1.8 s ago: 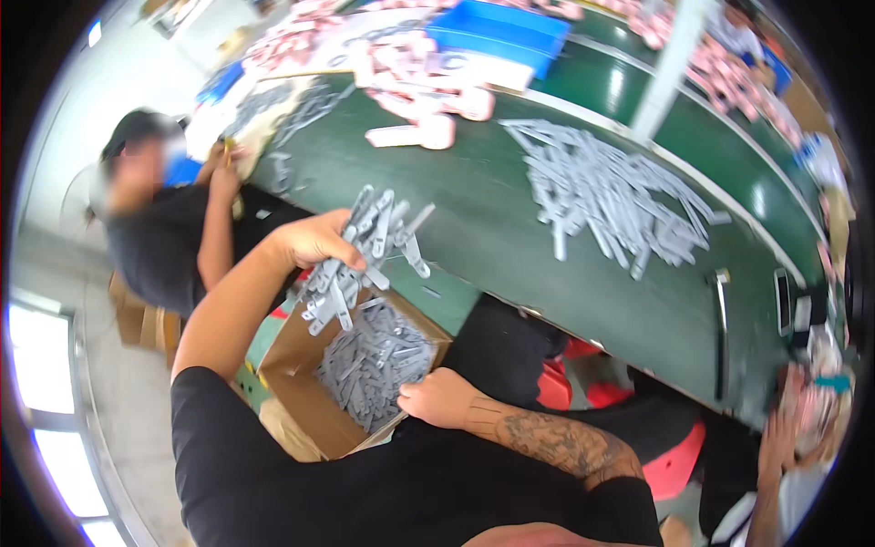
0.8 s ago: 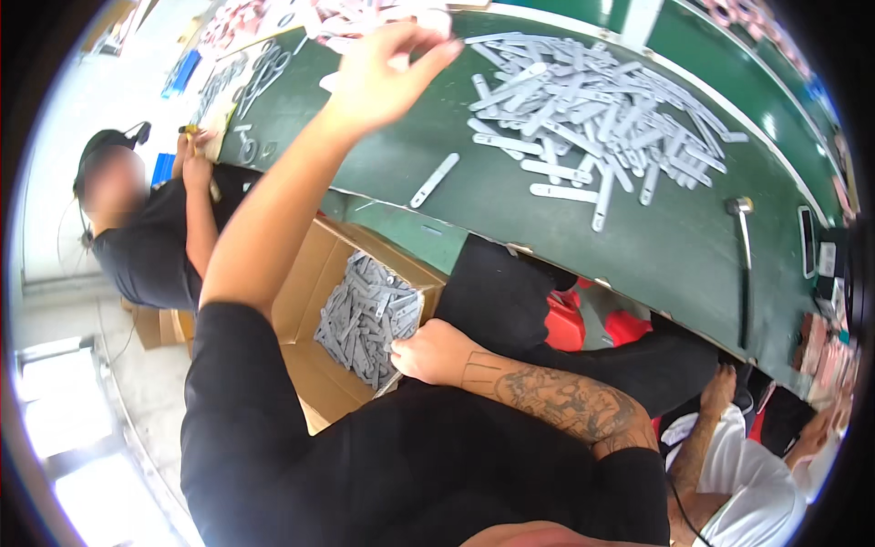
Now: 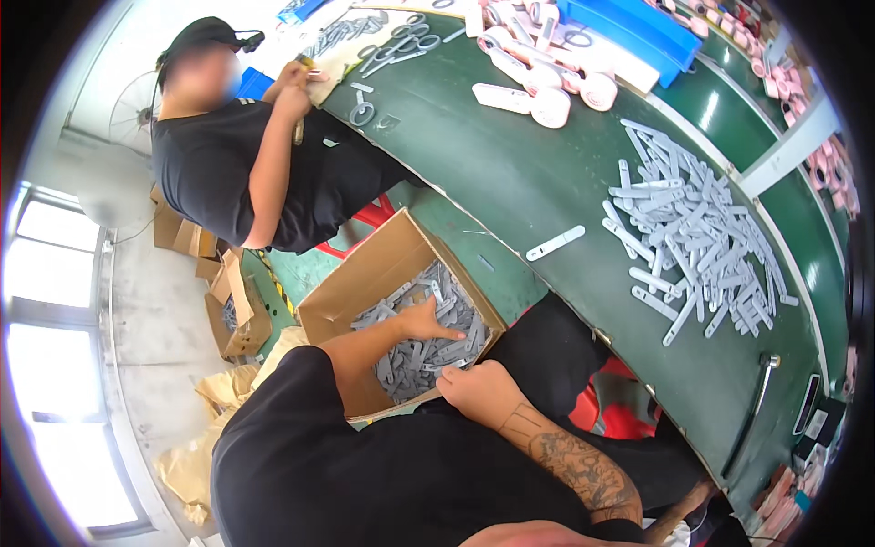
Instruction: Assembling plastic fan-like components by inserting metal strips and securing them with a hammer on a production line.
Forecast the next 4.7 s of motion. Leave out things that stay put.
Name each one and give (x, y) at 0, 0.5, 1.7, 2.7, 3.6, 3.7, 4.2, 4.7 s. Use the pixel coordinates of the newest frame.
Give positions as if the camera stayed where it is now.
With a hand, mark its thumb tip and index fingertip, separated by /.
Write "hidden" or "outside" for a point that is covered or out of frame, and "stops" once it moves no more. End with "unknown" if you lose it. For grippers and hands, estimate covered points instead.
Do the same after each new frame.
bunch of grey strips: hidden (415, 323) hidden (379, 240) (766, 309) (762, 313) hidden hidden
open cardboard box of grey strips: (399, 317) (393, 326) (429, 282) (397, 316) (444, 293) (454, 283) (427, 294) (432, 297)
left hand: (461, 340)/(436, 296) (422, 323)/(411, 315) (435, 326)/(447, 320) (369, 258)/(404, 231) (775, 283)/(770, 239) (770, 257)/(775, 225) (410, 372)/(409, 362) (419, 328)/(403, 329)
right hand: (451, 388)/(454, 389) (461, 391)/(464, 393) (704, 537)/(700, 531) (420, 374)/(426, 372) (424, 356)/(435, 352) (435, 349)/(447, 348) (430, 355)/(435, 354) (507, 289)/(501, 270)

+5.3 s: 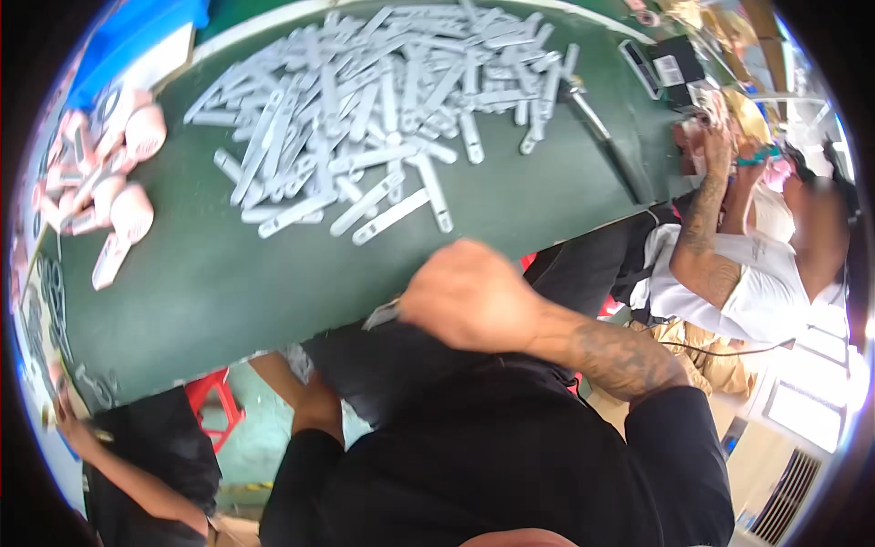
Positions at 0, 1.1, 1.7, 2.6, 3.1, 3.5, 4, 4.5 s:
open cardboard box of grey strips: (294, 376) hidden (331, 409) stops
grey cover strip: (388, 313) (454, 297) (422, 285) (353, 291) (433, 174) (484, 128) (496, 156) (504, 166)
mallet with black grip and yellow tip: (604, 139) (604, 139) (604, 139) (591, 118) (636, 134) (627, 165) (638, 185) (625, 191)
left hand: (323, 347)/(321, 349) (448, 285)/(452, 294) (421, 265)/(431, 279) (379, 275)/(338, 298) (434, 175)/(418, 178) (497, 131)/(472, 125) (510, 159)/(466, 159) (520, 168)/(482, 171)
right hand: (418, 308)/(417, 303) (525, 313)/(524, 304) (608, 289)/(642, 285) (596, 134)/(599, 127) (631, 152)/(642, 149) (612, 175)/(614, 191) (610, 200)/(614, 217) (601, 211)/(602, 221)

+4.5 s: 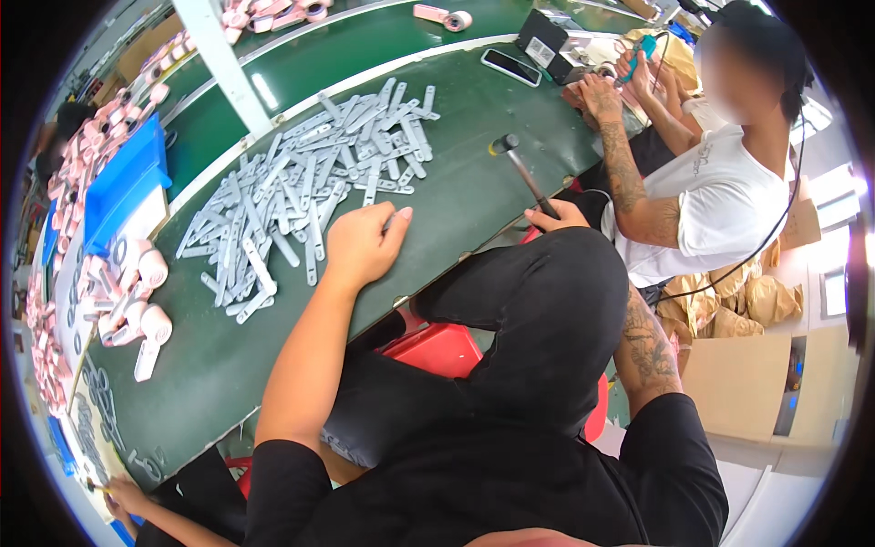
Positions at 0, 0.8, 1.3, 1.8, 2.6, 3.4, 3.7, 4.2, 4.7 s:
grey cover strip: (390, 219) (375, 215) (364, 225) (335, 233) hidden (412, 206) (344, 217) (387, 237) (390, 238)
mallet with black grip and yellow tip: (530, 183) (568, 158) (684, 194) (516, 146) (510, 190) (495, 151) (417, 189) (417, 178) (420, 177)
pink handheld fan body: (443, 18) (443, 18) (443, 18) (443, 18) (415, 16) (448, 212) (439, 203) (430, 200) (428, 200)
left hand: (408, 214)/(387, 230) (373, 216)/(370, 219) (358, 226)/(357, 231) (355, 229)/(344, 237) (414, 31)/(388, 23) (437, 215)/(416, 213) (369, 200)/(365, 199) (393, 238)/(401, 214) (393, 241)/(398, 219)
right hand: (521, 212)/(531, 221) (559, 186)/(565, 196) (663, 190)/(659, 184) (523, 140)/(536, 151) (517, 159)/(539, 167) (450, 190)/(454, 176) (414, 228)/(422, 194) stops

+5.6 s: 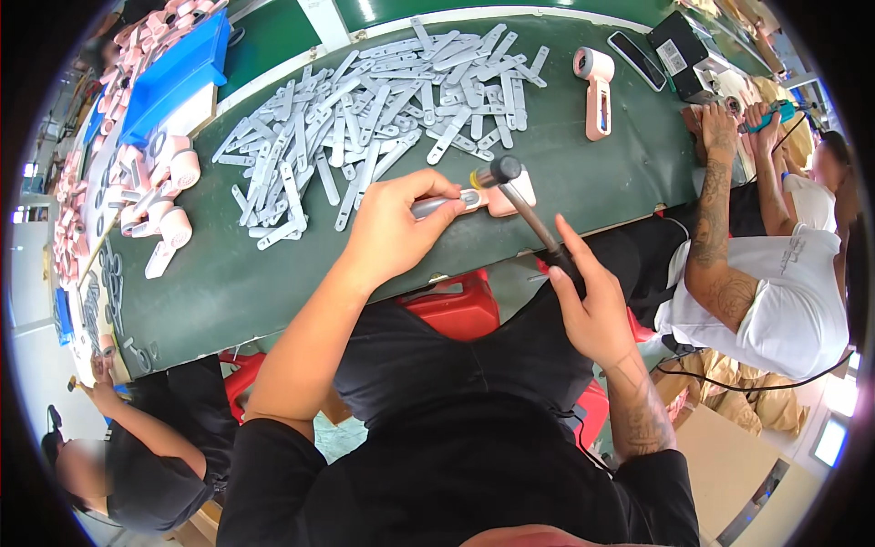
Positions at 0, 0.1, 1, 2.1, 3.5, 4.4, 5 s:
grey cover strip: (440, 205) (440, 206) (439, 208) (230, 325) hidden hidden hidden
mallet with black grip and yellow tip: (533, 219) (530, 222) (495, 232) (556, 33) (554, 143) (553, 151) (573, 224)
pink handheld fan body: (481, 200) (481, 199) (469, 201) (232, 299) hidden hidden hidden
pink handheld fan body: (596, 88) (596, 88) (596, 88) (585, 106) (515, 199) (526, 199) (522, 201)
pink handheld fan body: hidden hidden hidden (554, 79) (518, 160) stops
grey cover strip: hidden hidden hidden hidden (459, 202) (486, 210) (487, 208)
left hand: (456, 204)/(453, 195) (455, 205)/(452, 199) (430, 231)/(417, 210) (232, 329)/(222, 322) (470, 202)/(465, 189) (499, 213)/(503, 203) (500, 212)/(493, 204)
right hand: (557, 267)/(559, 216) (562, 275)/(558, 226) (537, 289)/(519, 237) (575, 61)/(569, 41) (563, 183)/(565, 164) (566, 196)/(567, 177) (593, 282)/(591, 238)

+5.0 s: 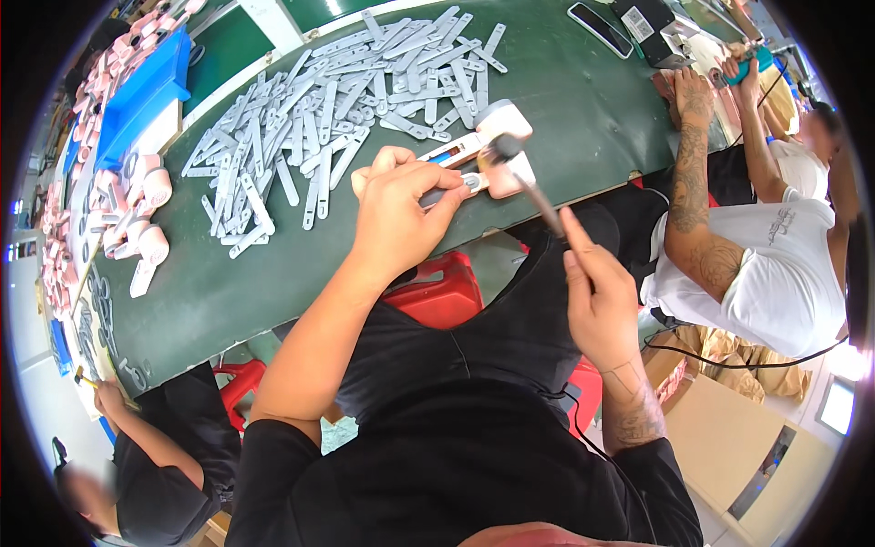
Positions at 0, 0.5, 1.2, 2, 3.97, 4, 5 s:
mallet with black grip and yellow tip: (539, 200) (580, 195) (449, 251) (568, 196) (481, 128) (480, 128) (499, 219)
pink handheld fan body: (481, 181) (470, 186) (468, 187) (368, 219) (162, 256) stops
pink handheld fan body: (476, 141) (476, 141) (476, 141) (476, 141) (452, 184) (451, 184) (434, 195)
grey cover strip: (448, 191) (435, 197) (443, 198) (336, 242) hidden hidden hidden
left hand: (462, 194)/(454, 187) (449, 212)/(434, 186) (430, 222)/(410, 202) (326, 267)/(308, 253) (415, 200)/(422, 187) (416, 201)/(422, 187) (395, 231)/(376, 208)
right hand: (565, 258)/(558, 212) (584, 262)/(588, 210) (502, 282)/(479, 240) (572, 251)/(571, 206) (463, 181)/(494, 154) (474, 183)/(499, 152) (521, 272)/(511, 221)

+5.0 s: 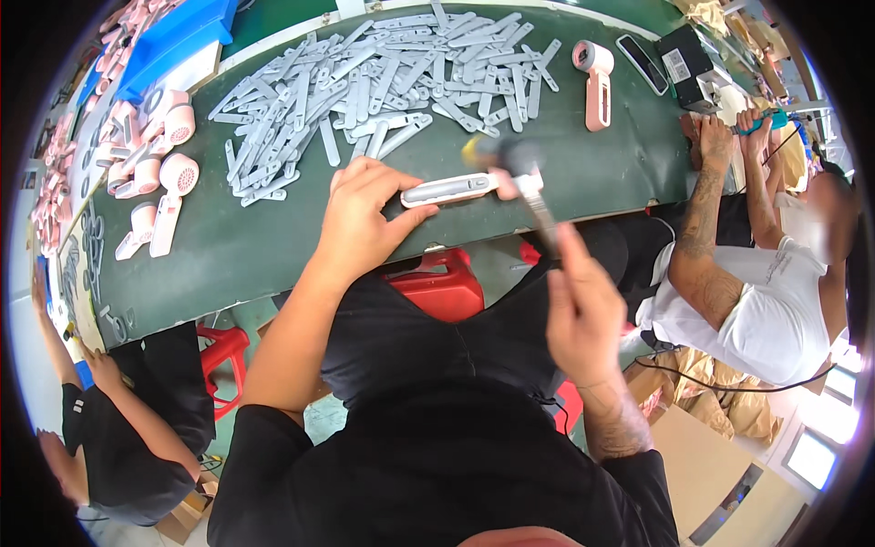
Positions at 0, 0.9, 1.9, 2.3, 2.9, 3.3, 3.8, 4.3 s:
mallet with black grip and yellow tip: (541, 219) (612, 58) (561, 152) (527, 130) (559, 164) (544, 227) (580, 222) (535, 225)
pink handheld fan body: (481, 185) (490, 179) (159, 253) stops
pink handheld fan body: (596, 81) (594, 79) (538, 204) (512, 188) (522, 188) (520, 187) (504, 190) (507, 189)
grey cover strip: (448, 189) (469, 187) hidden hidden hidden hidden hidden hidden
grey cover strip: hidden hidden (411, 127) (465, 170) (476, 196) (475, 198) stops
left hand: (430, 214)/(416, 187) (454, 208)/(456, 177) (408, 145)/(398, 137) (462, 179)/(468, 160) (484, 200)/(485, 189) (489, 201)/(482, 196) (450, 218)/(442, 189) (453, 218)/(441, 195)
right hand: (551, 272)/(555, 222) (585, 96)/(591, 76) (552, 193)/(575, 160) (513, 179)/(539, 150) (566, 218)/(576, 178) (563, 275)/(569, 234) (578, 274)/(587, 230) (549, 275)/(548, 229)

